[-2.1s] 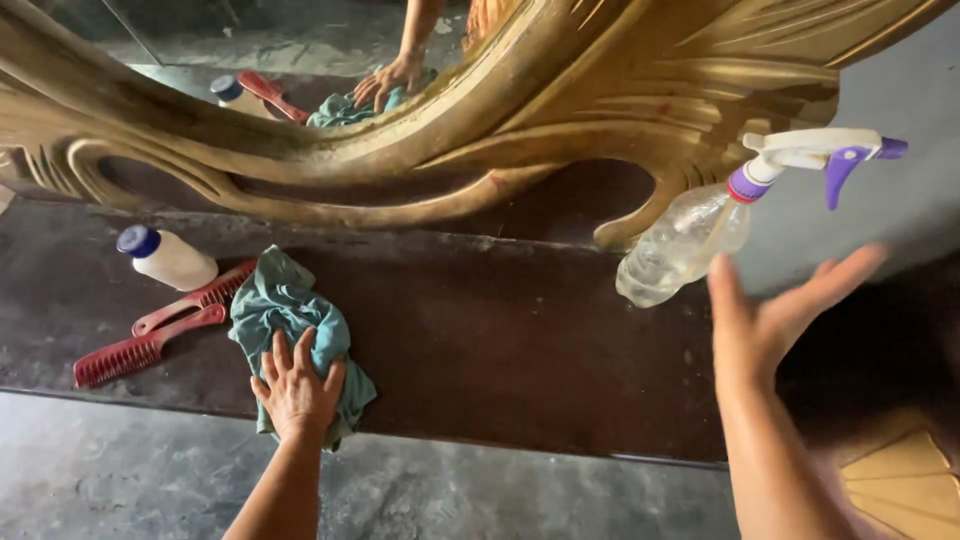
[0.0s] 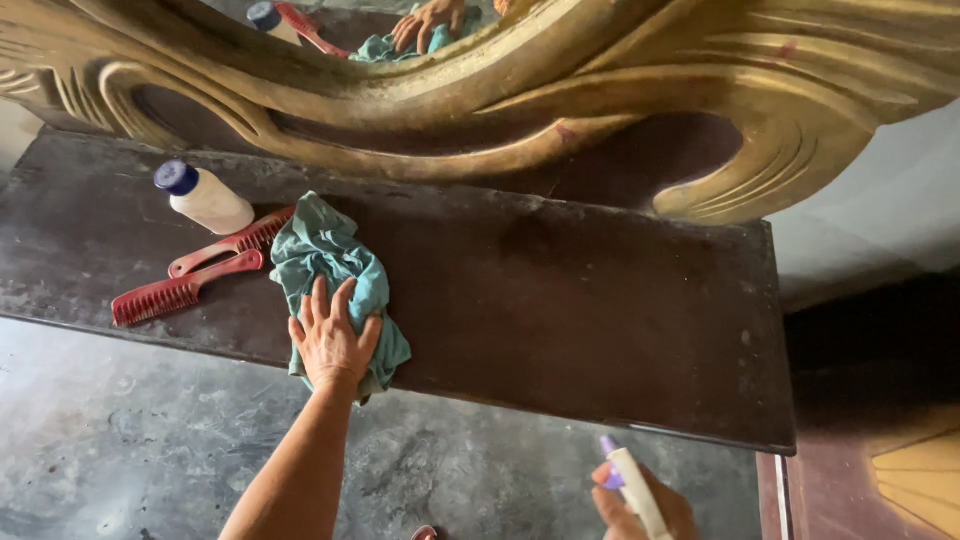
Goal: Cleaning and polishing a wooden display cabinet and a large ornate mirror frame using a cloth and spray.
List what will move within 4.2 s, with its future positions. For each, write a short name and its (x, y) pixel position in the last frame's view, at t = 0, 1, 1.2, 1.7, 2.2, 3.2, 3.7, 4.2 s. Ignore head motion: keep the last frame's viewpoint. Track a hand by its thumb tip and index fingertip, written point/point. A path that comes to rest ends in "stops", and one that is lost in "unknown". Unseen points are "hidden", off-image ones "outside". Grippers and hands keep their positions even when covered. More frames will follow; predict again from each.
clear spray bottle with white and purple trigger: (633, 503) (650, 529) outside outside outside outside outside (588, 513)
teal cleaning cloth: (333, 288) (333, 288) (333, 288) (333, 288) (333, 288) (333, 288) (371, 281) (325, 283)
left hand: (378, 319)/(349, 280) (630, 435)/(617, 444) (632, 440)/(621, 458) (630, 458)/(641, 456) (583, 442)/(596, 417) (407, 329)/(376, 293) (401, 316)/(379, 286) (295, 303)/(288, 290)
right hand: (607, 494)/(614, 483) (624, 506)/(609, 457) (627, 512)/(612, 478) (618, 524)/(605, 482) (626, 519)/(618, 479) (700, 509)/(696, 494) (718, 500)/(715, 483) (573, 494)/(567, 465)

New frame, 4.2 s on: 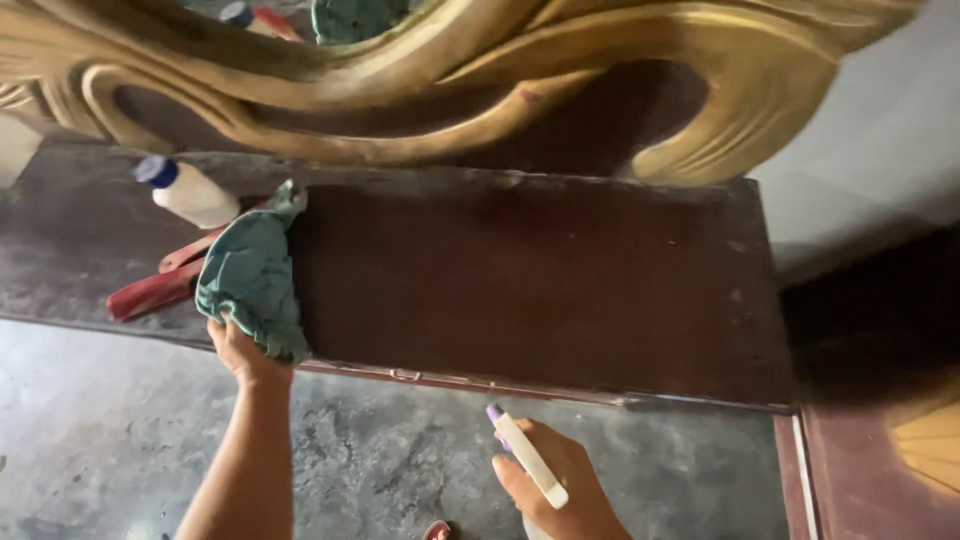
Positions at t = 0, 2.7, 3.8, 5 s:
clear spray bottle with white and purple trigger: (534, 488) (674, 425) stops
teal cleaning cloth: (255, 278) hidden (376, 203) (493, 164)
left hand: (234, 302)/(228, 289) (315, 252)/(305, 246) (294, 227)/(263, 212) (288, 225)/(265, 213)
right hand: (500, 468)/(498, 440) (723, 500)/(752, 513) (318, 238)/(304, 200) (464, 172)/(456, 151)

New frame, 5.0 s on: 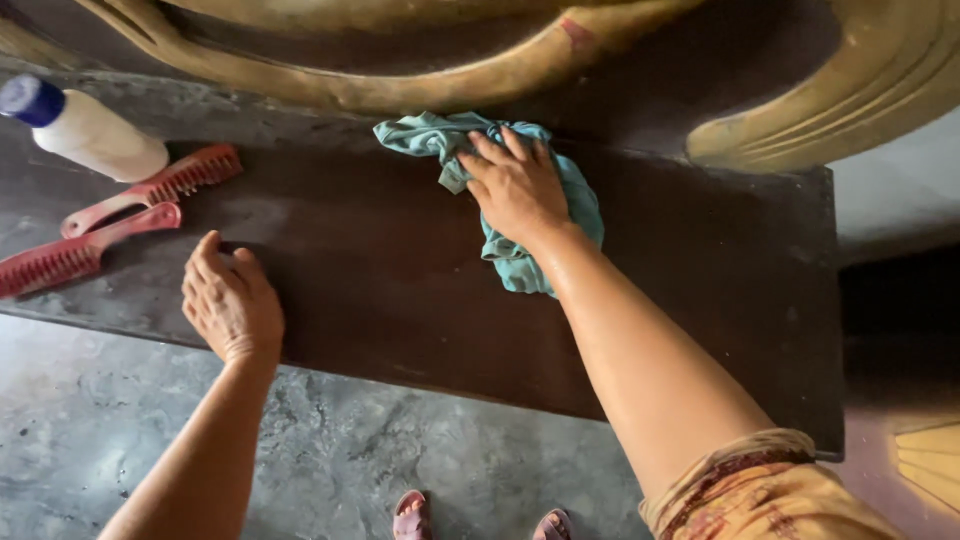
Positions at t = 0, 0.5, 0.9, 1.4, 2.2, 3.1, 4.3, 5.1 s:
teal cleaning cloth: (513, 192) (602, 207) (671, 229) (749, 258) (754, 255) (669, 297) (394, 325) (662, 298)
left hand: (243, 251)/(212, 234) (235, 255)/(203, 240) (238, 262)/(206, 247) (242, 260)/(217, 251) (254, 265)/(227, 250) (249, 292)/(217, 274) (237, 300)/(211, 284) (235, 302)/(208, 285)
right hand: (472, 185)/(461, 156) (554, 193)/(548, 166) (629, 217)/(625, 187) (726, 216)/(743, 191) (737, 206)/(743, 196) (610, 277)/(620, 245) (333, 356)/(327, 308) (631, 282)/(638, 272)

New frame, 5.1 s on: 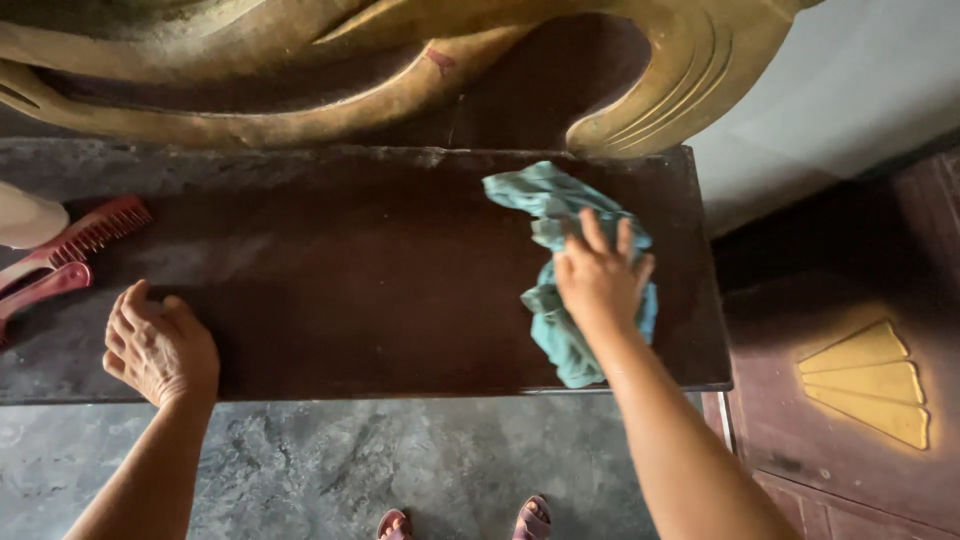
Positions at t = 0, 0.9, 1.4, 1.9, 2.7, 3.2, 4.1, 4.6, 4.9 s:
teal cleaning cloth: (585, 267) (664, 271) (672, 250) (644, 296) (384, 319) (331, 331) (609, 311) (397, 199) (353, 190)
left hand: (173, 299)/(142, 284) (182, 307)/(151, 301) (178, 302)/(146, 293) (152, 291)/(117, 278) (171, 293)/(148, 275) (182, 301)/(155, 284) (191, 289)/(151, 273) (172, 294)/(133, 274) (167, 291)/(130, 271)
right hand: (558, 255)/(564, 246) (643, 237)/(665, 207) (657, 201)/(672, 189) (612, 288)/(622, 260) (345, 352)/(337, 311) (292, 386)/(278, 341) (572, 315)/(572, 277) (365, 207)/(344, 169) (334, 207)/(306, 168)

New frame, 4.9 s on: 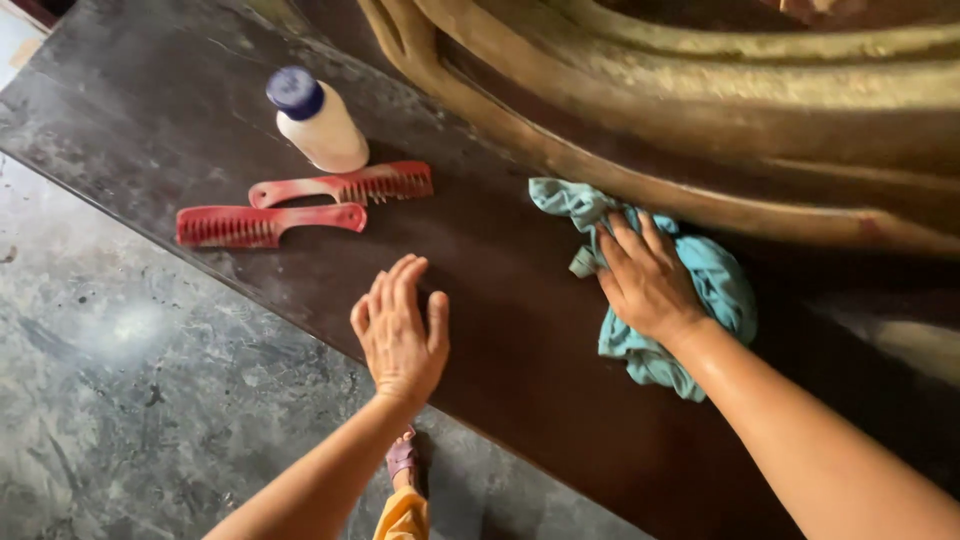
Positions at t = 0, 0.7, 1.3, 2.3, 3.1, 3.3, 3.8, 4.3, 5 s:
teal cleaning cloth: (660, 285) (632, 275) (560, 231) (560, 231) (560, 231) (560, 231) (560, 231) (560, 231) (572, 238)
white bottle with blue cap: (319, 123) (319, 123) (319, 123) (579, 239) (861, 431) (875, 432) (888, 402) (856, 398) (856, 398)
pair of red combs: (306, 204) (306, 204) (306, 204) (413, 270) (757, 392) (767, 377) (767, 408) (739, 382) (775, 398)
left hand: (438, 294)/(417, 261) (430, 305)/(419, 265) (307, 208)/(292, 157) (400, 285)/(390, 273) (775, 392)/(749, 394) (783, 379)/(755, 373) (778, 396)/(738, 399) (645, 323)/(656, 291) (625, 334)/(632, 315)
right hand: (602, 274)/(599, 227) (582, 267)/(592, 230) (497, 214)/(536, 145) (540, 261)/(613, 206) (847, 442)/(888, 431) (848, 439)/(907, 433) (840, 410)/(934, 408) (721, 420)/(756, 400) (782, 387)/(785, 376)

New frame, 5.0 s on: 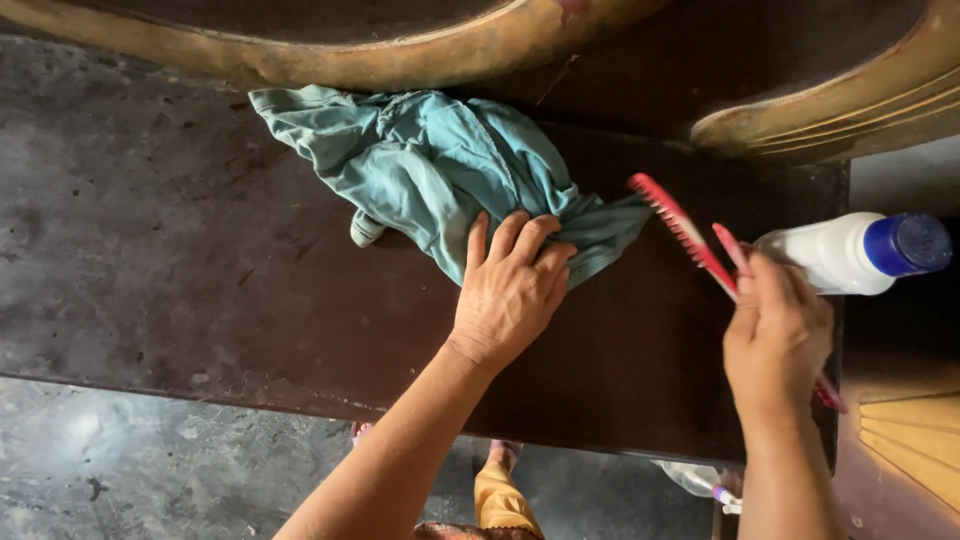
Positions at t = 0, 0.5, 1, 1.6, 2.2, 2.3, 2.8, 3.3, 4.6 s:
teal cleaning cloth: (450, 180) (447, 182) (437, 184) (412, 250) (419, 285) (411, 294) (304, 267) (208, 233) (25, 146)
pair of red combs: (735, 282) (693, 281) (718, 270) (723, 257) (731, 251) (731, 251) (731, 251) (731, 251) hidden
left hand: (564, 271)/(566, 246) (566, 270)/(569, 246) (563, 270)/(567, 245) (534, 361)/(540, 315) outside (6, 316)/outside (53, 332)/outside (40, 327)/outside (59, 324)/outside
right hand: (745, 274)/(746, 260) (664, 258)/(677, 218) (705, 249)/(718, 218) (689, 254)/(719, 207) (456, 277)/(435, 205) (462, 280)/(440, 207) (369, 253)/(333, 177) (297, 231)/(255, 155) (16, 158)/outside

